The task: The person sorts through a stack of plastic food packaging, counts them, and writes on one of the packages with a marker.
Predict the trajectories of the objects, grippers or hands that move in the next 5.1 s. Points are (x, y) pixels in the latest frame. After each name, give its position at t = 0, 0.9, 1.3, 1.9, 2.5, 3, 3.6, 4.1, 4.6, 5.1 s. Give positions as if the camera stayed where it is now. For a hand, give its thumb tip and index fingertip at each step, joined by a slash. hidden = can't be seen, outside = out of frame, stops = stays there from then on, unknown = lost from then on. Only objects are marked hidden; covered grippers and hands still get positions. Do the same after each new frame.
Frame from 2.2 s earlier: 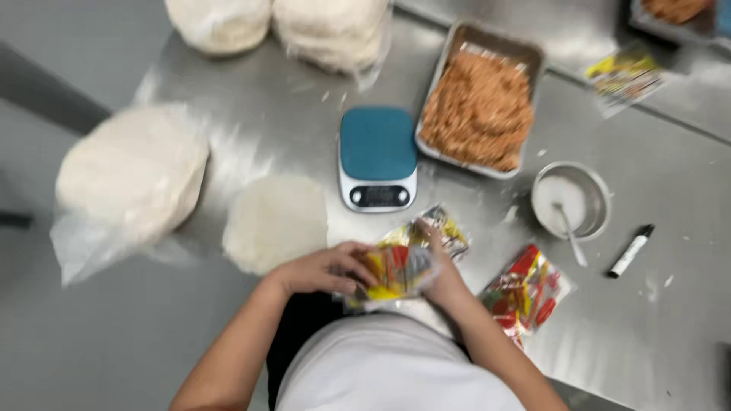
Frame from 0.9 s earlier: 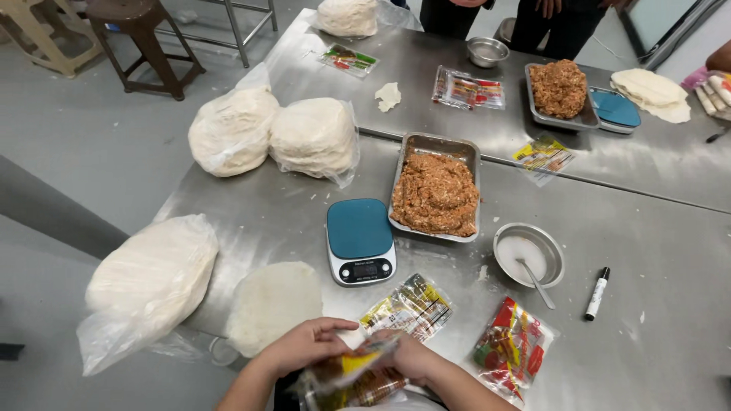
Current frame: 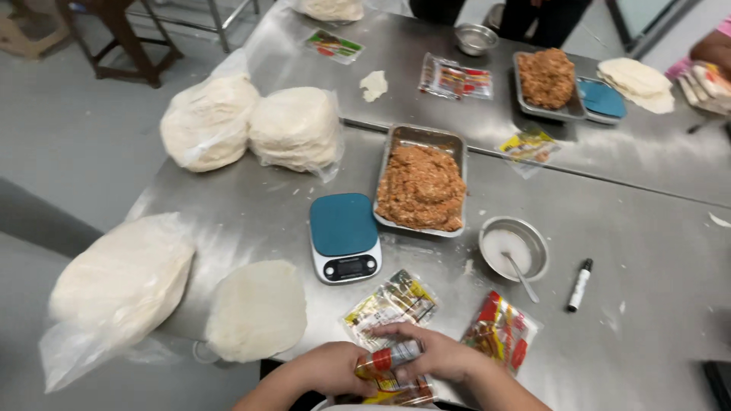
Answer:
stack of yellow printed plastic bags: (392, 374) (553, 309) (502, 327) (404, 354) (403, 337) (385, 309) (374, 326) (373, 306) (365, 286) (363, 266)
loose yellow and clear plastic bag: (391, 308) (370, 309) (353, 314) (340, 307) (359, 283) (347, 247) (312, 292) (333, 260) (334, 245) hidden
left hand: (373, 394)/(373, 382) (360, 334)/(372, 337) (389, 366)/(379, 353) (364, 319)/(365, 325) (379, 324)/(378, 328) (354, 299)/(355, 299) (352, 327)/(349, 328) (359, 310)/(363, 314) (365, 294)/(360, 276) (379, 294)/(381, 280)
right hand: (398, 378)/(375, 335) (559, 321)/(557, 293) (516, 327)/(520, 312) (415, 373)/(413, 357) (422, 336)/(417, 321) (401, 316)/(400, 290) (400, 332)/(393, 325) (390, 325)/(393, 312) (387, 326)/(395, 310) (393, 320)/(398, 285)

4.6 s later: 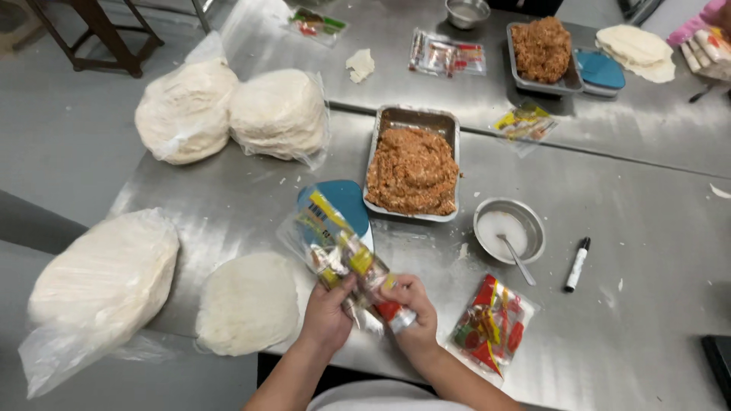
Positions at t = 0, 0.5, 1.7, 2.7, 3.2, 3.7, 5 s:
stack of yellow printed plastic bags: (356, 268) (353, 249) (724, 206) (655, 205) stops
left hand: (354, 278)/(348, 259) (368, 277)/(370, 263) (410, 348)/(415, 330) (401, 335)/(406, 332) (400, 336)/(406, 335) (400, 335)/(406, 336) (392, 220)/(363, 206)
right hand: (377, 309)/(384, 293) (383, 303)/(387, 267) (719, 217)/outside (633, 288)/(628, 284) (609, 307)/(612, 314) unknown

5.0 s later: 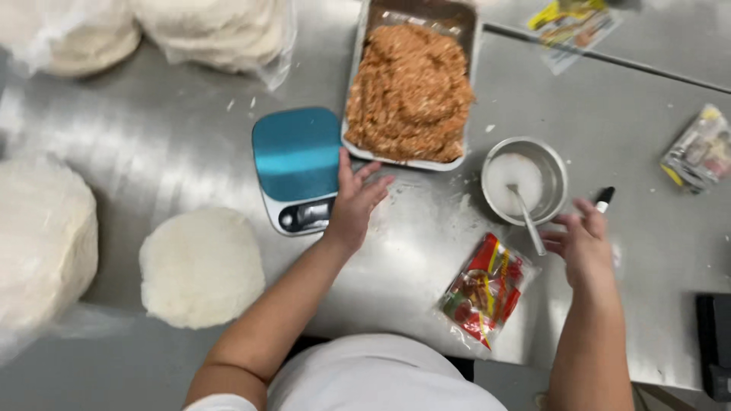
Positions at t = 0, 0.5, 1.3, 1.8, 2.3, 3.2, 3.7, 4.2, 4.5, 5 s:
pack of red printed plastic bags: (485, 290) (485, 290) (459, 299) (394, 297) (385, 286) (381, 264) (383, 258) (372, 277) (367, 273) (374, 263)
metal tray of minced meat filling: (411, 82) (413, 84) (405, 120) stops
steel bowl of white paste with spoon: (523, 180) (513, 160) (506, 168) stops
left hand: (377, 181)/(341, 154) (384, 183)/(341, 150) (401, 310)/(411, 293) (374, 300)/(383, 291) (356, 301)/(359, 271) (330, 244)/(324, 215) (316, 222)/(326, 207) (360, 297)/(350, 244) (358, 292)/(342, 253) (369, 276)/(377, 277)
right hand: (575, 216)/(583, 203) (549, 179)/(551, 166) (481, 289)/(483, 273) (419, 347)/(423, 273) (393, 305)/(398, 268) (376, 274)/(370, 251) (387, 275)/(393, 259) (376, 291)/(384, 259) (365, 282)/(368, 262) (373, 280)/(379, 256)

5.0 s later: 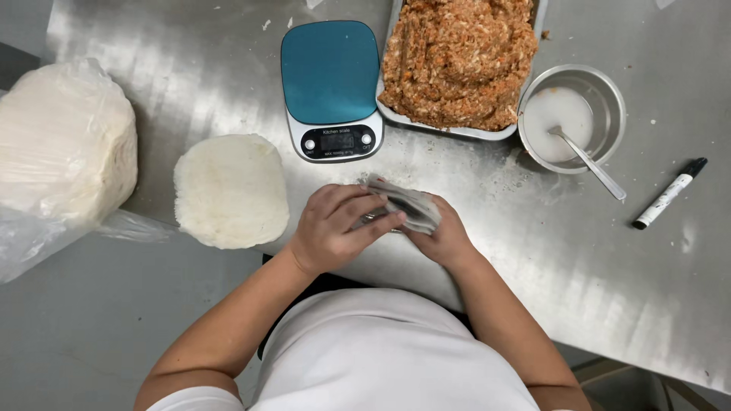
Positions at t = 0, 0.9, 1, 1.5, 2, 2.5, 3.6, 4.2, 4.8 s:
pack of red printed plastic bags: (402, 208) (397, 218) (394, 218) (426, 207) (565, 262) stops
sheaf of red printed plastic bags: hidden hidden hidden (367, 275) (368, 204) (369, 224) (367, 218) (367, 208) (361, 206)
left hand: (394, 213)/(402, 214) (379, 235)/(389, 233) (368, 234)/(379, 235) (333, 272)/(335, 278) (331, 184)/(333, 178) (347, 231)/(344, 196) (327, 219)/(323, 189) (337, 219)/(331, 182) (326, 217)/(320, 187)
right hand: (399, 225)/(408, 202) (395, 222)/(405, 197) (395, 220)/(404, 199) (426, 218)/(432, 203) (552, 259)/(595, 234) (398, 227)/(404, 228) (405, 219)/(426, 185) (401, 214)/(401, 205) (400, 211)/(412, 190)

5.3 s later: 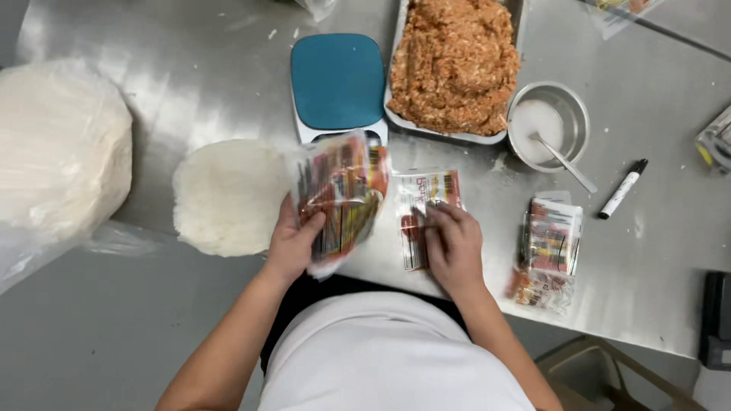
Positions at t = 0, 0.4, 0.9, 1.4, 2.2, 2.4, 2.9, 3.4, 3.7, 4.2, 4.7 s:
sheaf of red printed plastic bags: (338, 200) (394, 218) (301, 177) (406, 219) (409, 217) (407, 212) (408, 221) (403, 217) (353, 193) (359, 197) (372, 208)
loose red printed plastic bags: (427, 217) (443, 256) (430, 211) hidden hidden hidden hidden hidden (443, 207) (438, 211) (451, 208)
left hand: (325, 215)/(313, 188) (367, 230)/(364, 202) (292, 199)/(277, 179) (386, 233)/(380, 196) (377, 233)/(371, 199) (365, 228)/(358, 195) (378, 235)/(370, 196) (371, 229)/(365, 193) (340, 213)/(325, 176) (346, 217)/(334, 179) (365, 223)/(353, 186)
right hand: (426, 234)/(425, 213) (438, 222)/(455, 206) (448, 215)/(470, 195) (447, 218)/(448, 218) (441, 233)/(449, 227) (456, 224)/(477, 207) (434, 231)/(441, 230) (441, 230)/(455, 202) (454, 215)/(505, 191) (454, 216)/(502, 189) (455, 215)/(481, 193)

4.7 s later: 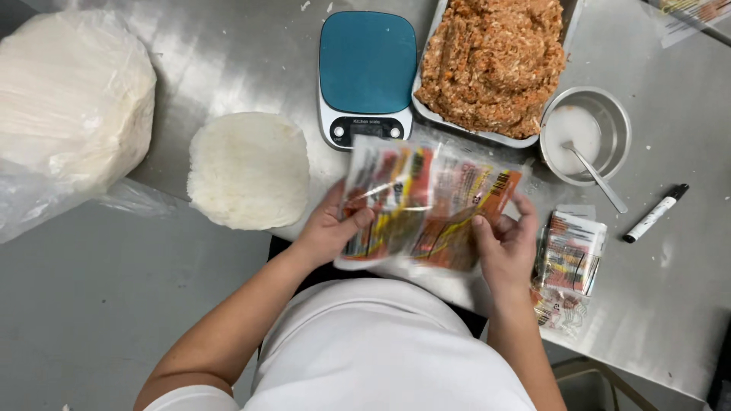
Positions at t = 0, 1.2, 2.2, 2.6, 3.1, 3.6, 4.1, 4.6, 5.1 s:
pack of red printed plastic bags: (567, 267) (567, 267) (567, 267) (567, 267) (567, 267) (567, 267) (567, 267) (567, 267) (527, 268)
sheaf of red printed plastic bags: (385, 202) (404, 206) (420, 216) (412, 208) (432, 214) (456, 209) (414, 204) (578, 276) (621, 311)
loose red printed plastic bags: (468, 211) (486, 189) (486, 189) (475, 226) (462, 205) (453, 191) stops
left hand: (377, 217)/(369, 177) (376, 217)/(373, 177) (392, 226)/(390, 187) (375, 210)/(371, 173) (398, 215)/(398, 182) (423, 203)/(420, 210) (385, 192)/(397, 188) (543, 248)/(554, 235) (534, 253)/(552, 247)
right hand: (471, 219)/(501, 200) (446, 233)/(473, 219) (448, 229)/(458, 226) (468, 229)/(501, 198) (456, 236)/(508, 194) (484, 237)/(493, 206) (437, 227)/(442, 206) (596, 286)/(595, 280) (649, 325)/(652, 313)

